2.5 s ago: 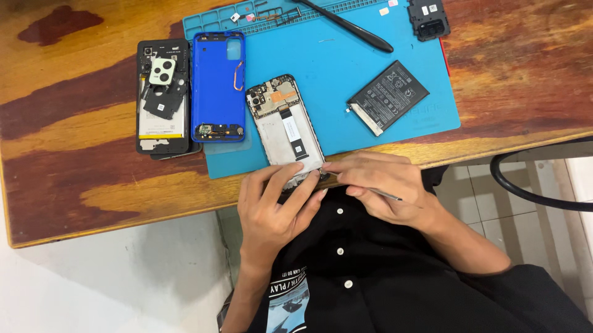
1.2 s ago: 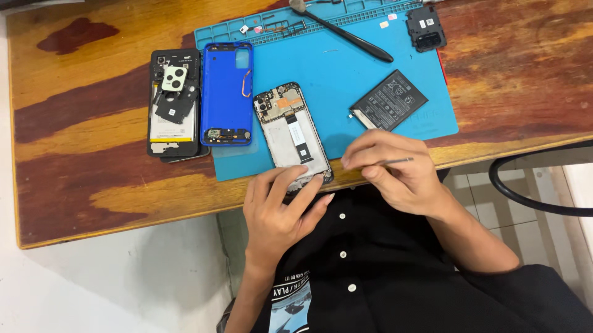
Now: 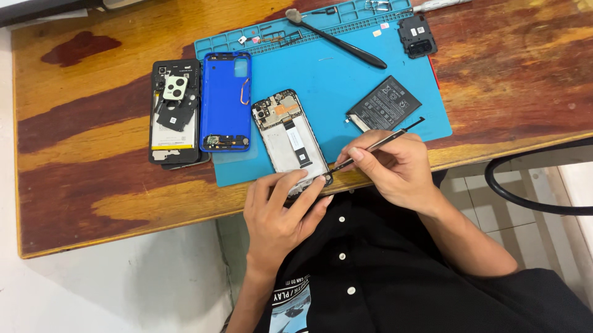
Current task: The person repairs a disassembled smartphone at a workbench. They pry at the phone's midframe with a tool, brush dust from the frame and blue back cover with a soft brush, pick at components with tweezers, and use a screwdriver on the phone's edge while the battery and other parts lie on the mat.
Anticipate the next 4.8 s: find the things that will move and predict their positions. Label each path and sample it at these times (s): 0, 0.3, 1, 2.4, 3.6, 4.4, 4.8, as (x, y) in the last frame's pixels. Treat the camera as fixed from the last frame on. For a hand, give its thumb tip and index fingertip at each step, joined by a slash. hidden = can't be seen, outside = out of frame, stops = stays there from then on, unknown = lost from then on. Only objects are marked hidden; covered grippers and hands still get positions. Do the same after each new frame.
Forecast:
metal pry tool: (375, 146) (384, 144) (374, 144) (370, 139) (361, 136) (363, 134) (402, 149)
right hand: (354, 149)/(346, 156) (362, 147)/(352, 153) (354, 148)/(345, 155) (352, 143)/(344, 148) (351, 137)/(341, 141) (353, 136)/(342, 143) (387, 150)/(370, 155)

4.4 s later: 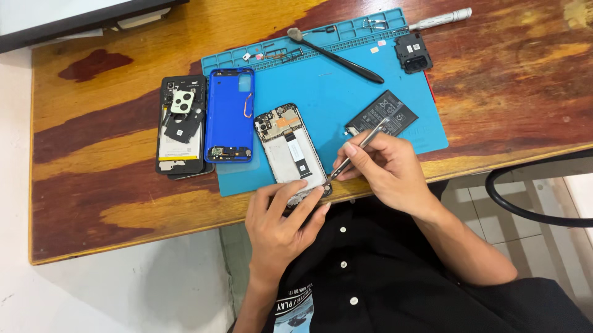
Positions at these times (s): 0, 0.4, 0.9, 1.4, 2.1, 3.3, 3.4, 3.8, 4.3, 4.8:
metal pry tool: (361, 146) (398, 161) (341, 210) (348, 224) (359, 246) (388, 234) (388, 241) (324, 208) stops
left hand: (325, 205)/(319, 189) (323, 206)/(316, 189) (319, 209)/(312, 192) (319, 209)/(313, 195) (316, 205)/(314, 193) (318, 207)/(315, 194) (318, 207)/(314, 193) (315, 212)/(313, 196) (313, 208)/(311, 192) (315, 200)/(311, 192)
right hand: (351, 148)/(342, 155) (384, 162)/(368, 167) (334, 199)/(329, 184) (357, 220)/(353, 200) (332, 243)/(335, 218) (360, 227)/(357, 205) (349, 212)/(348, 197) (334, 204)/(325, 188) (326, 202)/(334, 194) (328, 204)/(333, 191)

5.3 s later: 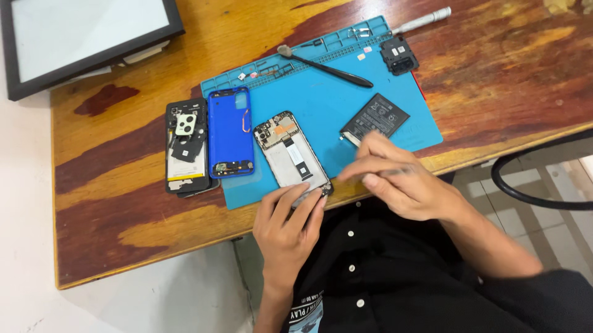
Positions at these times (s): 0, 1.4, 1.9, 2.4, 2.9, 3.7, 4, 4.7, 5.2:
metal pry tool: (389, 172) (374, 151) (375, 152) (368, 144) (365, 150) (363, 151) (362, 153) (338, 187) (332, 189)
right hand: (363, 177)/(346, 176) (351, 162)/(350, 167) (353, 162)/(350, 166) (349, 152)/(349, 163) (348, 158)/(347, 165) (346, 158)/(345, 166) (346, 159)/(345, 164) (347, 191)/(337, 180) (339, 190)/(335, 180)

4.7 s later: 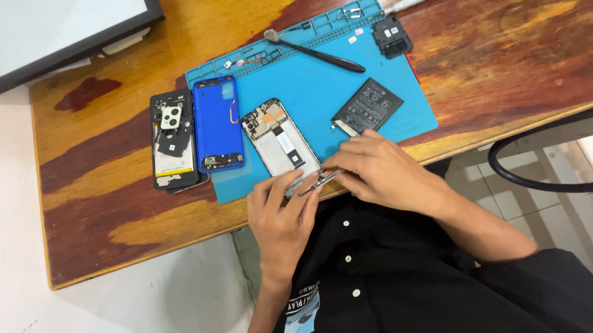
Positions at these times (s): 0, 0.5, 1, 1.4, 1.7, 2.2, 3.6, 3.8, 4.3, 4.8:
metal pry tool: (330, 177) (324, 179) (324, 174) (334, 188) (336, 193) (338, 194) (349, 192) (347, 196) (342, 197) (344, 200)
right hand: (339, 180)/(329, 169) (331, 180)/(327, 169) (329, 180)/(331, 169) (345, 187)/(329, 171) (347, 192)/(325, 170) (350, 189)/(322, 168) (336, 181)/(327, 165) (334, 184)/(327, 167) (332, 187)/(324, 171) (330, 187)/(324, 171)

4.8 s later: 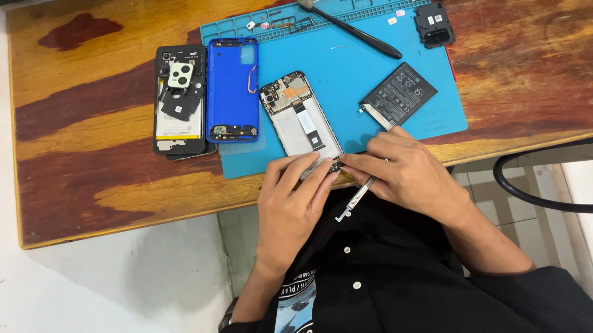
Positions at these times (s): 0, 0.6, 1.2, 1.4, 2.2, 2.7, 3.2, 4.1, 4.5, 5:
metal pry tool: (361, 191) (356, 191) (374, 192) (363, 183) (361, 185) (358, 183) (363, 188) (366, 186) (368, 184) (367, 174)
left hand: (332, 176)/(327, 159) (331, 177)/(328, 161) (330, 170)/(328, 159) (333, 161)/(332, 154) stops
right hand: (348, 176)/(345, 158) (346, 176)/(341, 156) (354, 177)/(362, 159) (358, 174)/(356, 156) (351, 176)/(349, 157) stops

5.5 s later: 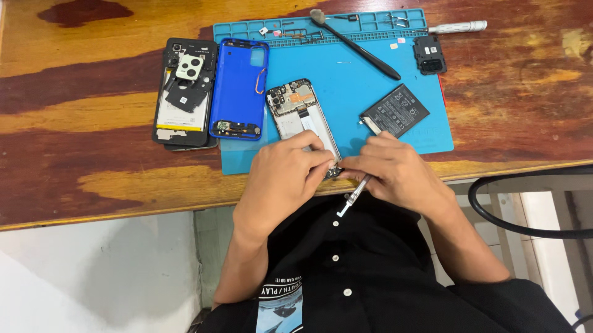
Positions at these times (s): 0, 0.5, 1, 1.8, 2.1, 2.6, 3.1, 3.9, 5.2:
metal pry tool: (359, 188) (357, 198) (374, 191) (351, 193) (355, 181) (361, 177) (354, 174) (358, 180) (353, 183)
phone midframe with flex cable: (303, 133) (302, 133) (307, 133) (310, 132) (313, 129) (316, 123) (317, 122) (316, 124) (310, 124)
left hand: (332, 164)/(333, 162) (333, 163)/(332, 162) (332, 163)/(333, 161) (332, 180)/(336, 162) (329, 183)/(340, 159) (335, 181)/(341, 163) (337, 166)/(343, 145) (340, 169)/(344, 151) (339, 171)/(338, 151)
right hand: (346, 178)/(345, 165) (359, 181)/(342, 164) (354, 185)/(356, 165) (345, 190)/(346, 166) (350, 178)/(352, 154) (353, 180)/(360, 149) (355, 178)/(355, 149) (353, 179)/(356, 155) (346, 182)/(352, 156)

